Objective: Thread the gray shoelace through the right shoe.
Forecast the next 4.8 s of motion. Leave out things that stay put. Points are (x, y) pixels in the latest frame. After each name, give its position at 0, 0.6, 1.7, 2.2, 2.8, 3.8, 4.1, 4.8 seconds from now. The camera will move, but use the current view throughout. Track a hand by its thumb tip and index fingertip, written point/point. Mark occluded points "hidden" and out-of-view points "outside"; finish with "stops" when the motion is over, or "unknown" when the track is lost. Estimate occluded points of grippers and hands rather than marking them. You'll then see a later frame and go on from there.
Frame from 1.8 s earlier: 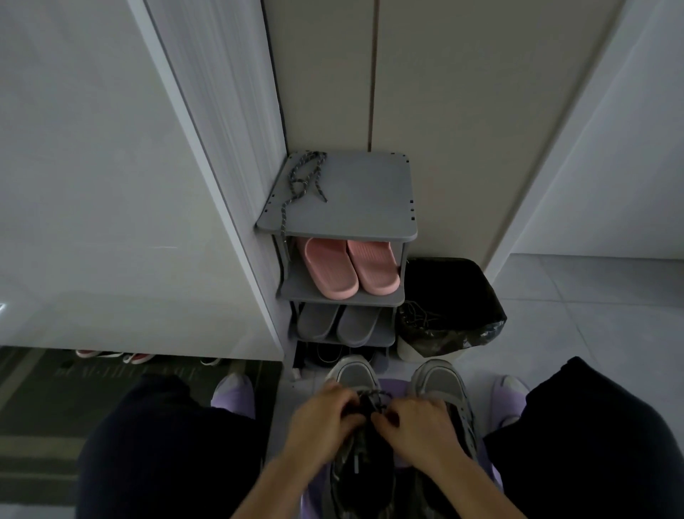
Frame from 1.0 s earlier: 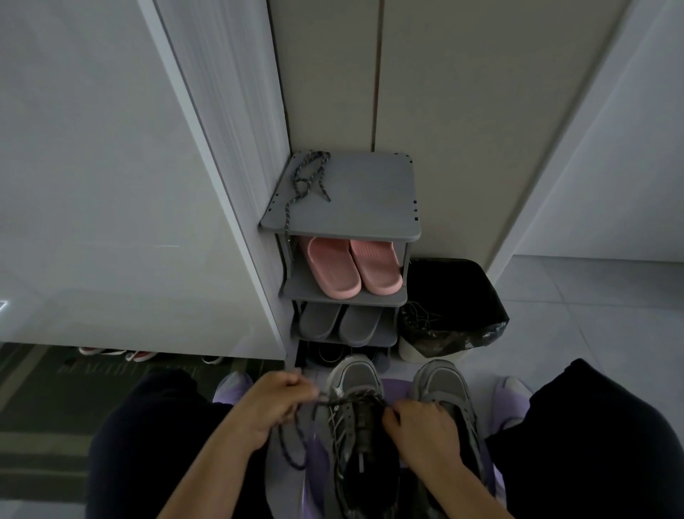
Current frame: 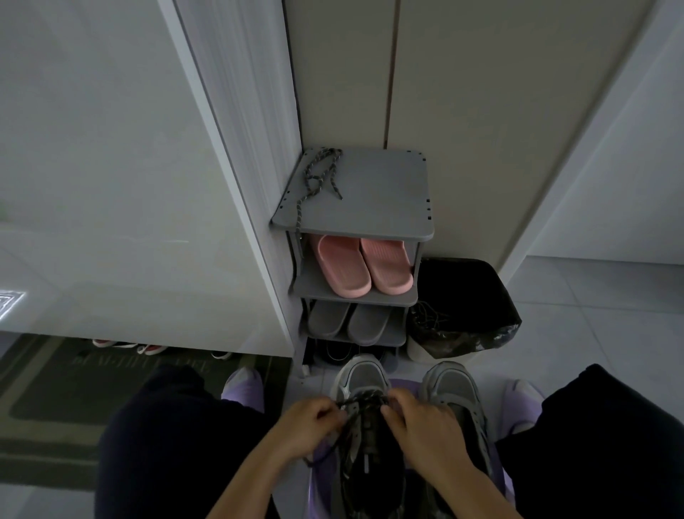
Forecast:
gray speckled shoelace: (344, 408) (322, 412) (333, 356) (343, 392) (344, 393) (340, 395) (342, 391) (346, 394)
left hand: (345, 414)/(340, 425) (332, 377)/(331, 370) (338, 388)/(338, 384) (342, 400)/(340, 395) (348, 399)/(344, 397) (332, 381)/(325, 387) (338, 382)/(332, 385) (349, 396)/(341, 399)
right hand: (379, 400)/(384, 394) (347, 407)/(334, 392) (345, 339)/(337, 345) (361, 398)/(360, 400) (358, 403)/(354, 392) (361, 394)/(362, 379) (361, 392)/(359, 386) (363, 395)/(365, 397)

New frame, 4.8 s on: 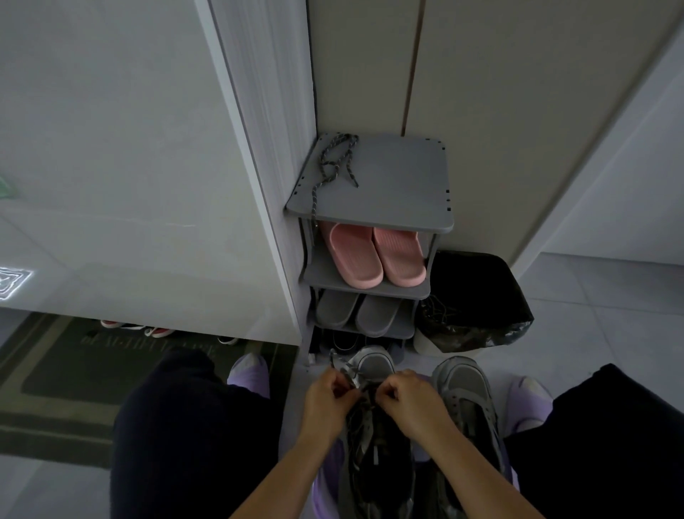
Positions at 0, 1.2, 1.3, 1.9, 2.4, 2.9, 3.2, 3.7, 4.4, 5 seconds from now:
gray speckled shoelace: (356, 385) (420, 374) (445, 376) (409, 383) (385, 393) (382, 394) (397, 381) (416, 374) (402, 401) (388, 396)
gray sneaker: (377, 441) (379, 438) (380, 437) (385, 440) (399, 434) (399, 434) (399, 434) (399, 434) (408, 463) (398, 452)
left hand: (359, 387)/(352, 390) (365, 404)/(357, 415) (366, 402)/(358, 412) (359, 402)/(352, 414) (372, 391)/(364, 404) (331, 390)/(334, 399) (470, 442)/(469, 420) (443, 415)/(453, 428) (406, 414)/(396, 403) (385, 405)/(389, 391)
right hand: (374, 387)/(375, 388) (509, 334)/(508, 353) (536, 343)/(542, 369) (431, 374)/(437, 380) (405, 388)/(407, 370) (440, 384)/(450, 394) (419, 347)/(414, 347) (464, 332)/(458, 331) (408, 410)/(415, 414) (396, 398)/(392, 396)

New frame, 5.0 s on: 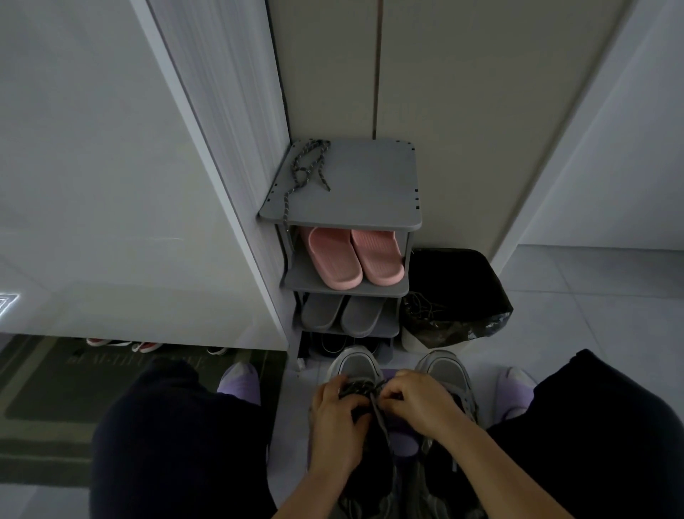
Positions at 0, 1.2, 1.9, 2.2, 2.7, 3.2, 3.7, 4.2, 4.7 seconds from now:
gray speckled shoelace: (369, 393) (346, 395) (342, 390) (328, 361) (343, 341) (340, 390) (342, 387) (363, 385) (359, 394)
gray sneaker: (369, 444) (356, 427) (348, 428) (348, 428) (348, 428) (348, 434) (347, 432) (349, 430) (351, 436)
left hand: (366, 403)/(371, 388) (317, 425)/(322, 434) (328, 390)/(321, 390) (321, 363)/(326, 357) (312, 386)/(318, 407) (331, 403)/(332, 407) (344, 395)/(342, 399) (345, 405)/(343, 392) (346, 411)/(342, 396)
right hand: (376, 394)/(373, 393) (373, 407)/(378, 398) (350, 443)/(332, 428) (335, 357)/(336, 359) (369, 344)/(369, 332) (344, 401)/(341, 390) (346, 402)/(345, 395) (397, 357)/(397, 361) (379, 383)/(370, 361)

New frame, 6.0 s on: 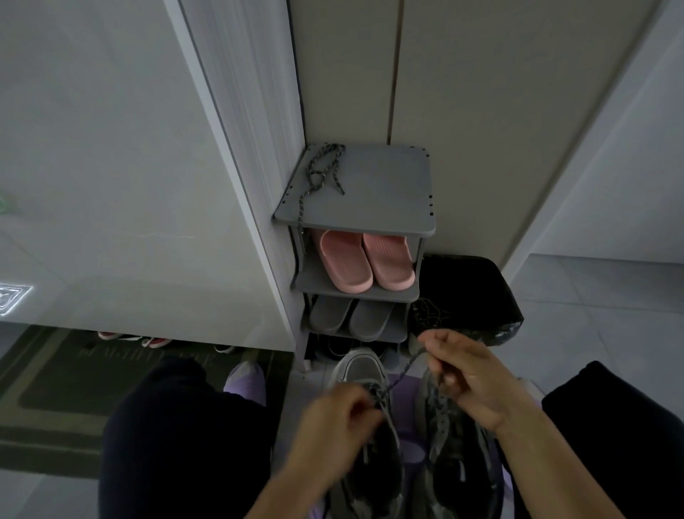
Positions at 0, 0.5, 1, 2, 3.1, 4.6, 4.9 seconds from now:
gray speckled shoelace: (398, 380) (397, 396) (408, 393) (376, 398) (374, 400) (361, 401) (358, 399)
left hand: (386, 409)/(381, 393) (385, 431)/(400, 447) (412, 429)/(421, 416) (379, 453)/(381, 433) (364, 410)/(369, 417) (352, 420)/(346, 425) (341, 398)/(347, 396)
right hand: (422, 341)/(417, 341) (459, 359)/(452, 360) (439, 362)/(430, 359) (393, 401)/(395, 406) (375, 414)/(395, 422) (374, 418)/(369, 392) (368, 401)/(358, 381)

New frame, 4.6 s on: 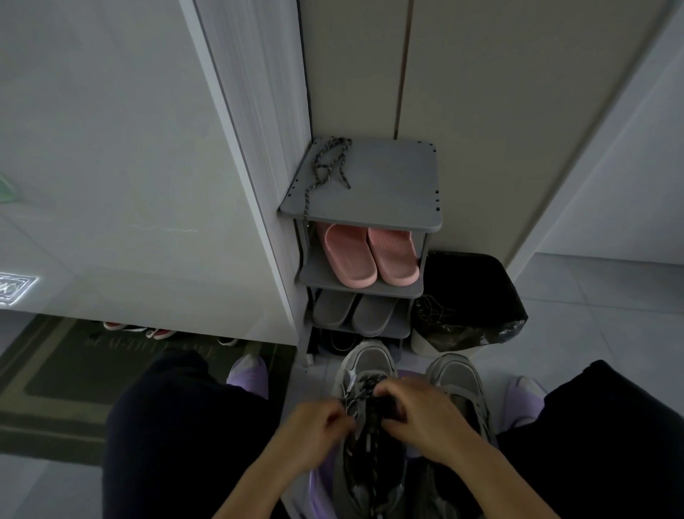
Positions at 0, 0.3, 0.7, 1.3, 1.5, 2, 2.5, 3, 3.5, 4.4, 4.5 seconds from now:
gray speckled shoelace: (363, 394) (360, 392) (361, 370) (361, 390) stops
left hand: (354, 413)/(349, 418) (344, 391)/(350, 389) (325, 393)/(329, 385) (342, 395)/(343, 388) (348, 395)/(347, 389) (348, 392)/(348, 388) (348, 394)/(347, 390) (345, 395)/(344, 390) (348, 396)/(348, 390) (351, 398)/(354, 401) (353, 397)/(356, 399)
right hand: (377, 411)/(372, 385) (371, 395)/(361, 374) (390, 354)/(390, 360) (366, 401)/(363, 391) (364, 400)/(360, 388) (363, 401)/(358, 390) (360, 400)/(357, 389) (356, 399)/(359, 405) (364, 411)/(361, 406) (358, 409)/(361, 407) (357, 409)/(360, 405)

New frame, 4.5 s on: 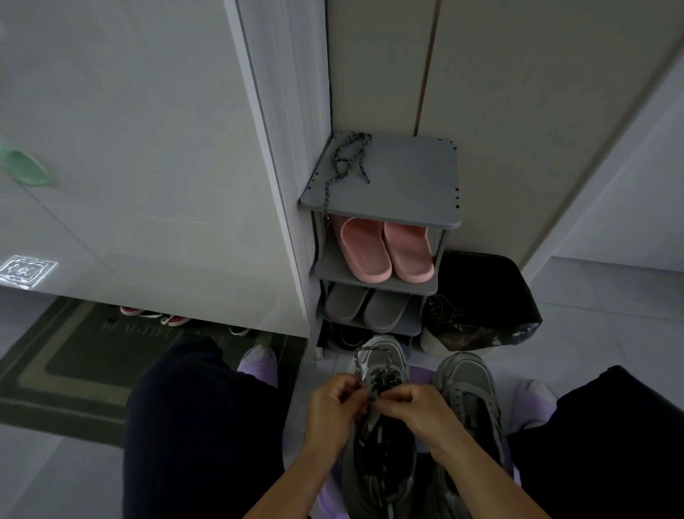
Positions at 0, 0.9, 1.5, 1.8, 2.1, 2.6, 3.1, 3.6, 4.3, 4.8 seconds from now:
gray speckled shoelace: (374, 385) (377, 380) (385, 385) (399, 383) (409, 383) (389, 386) (402, 386) stops
left hand: (366, 389)/(369, 391) (377, 406)/(372, 387) (387, 405)/(375, 384) (373, 401)/(364, 387) (410, 442)/(389, 426) (351, 393)/(356, 402) (400, 434)/(402, 416) (398, 411)/(403, 395) (400, 412)/(405, 396) (405, 414)/(405, 397)
right hand: (370, 401)/(373, 397) (388, 391)/(391, 400) (396, 388)/(394, 371) (455, 362)/(459, 367) (442, 380)/(449, 386) (430, 365)/(441, 402) (430, 395)/(427, 396) (430, 401)/(432, 406) (419, 402)/(423, 404) (398, 415)/(403, 395)

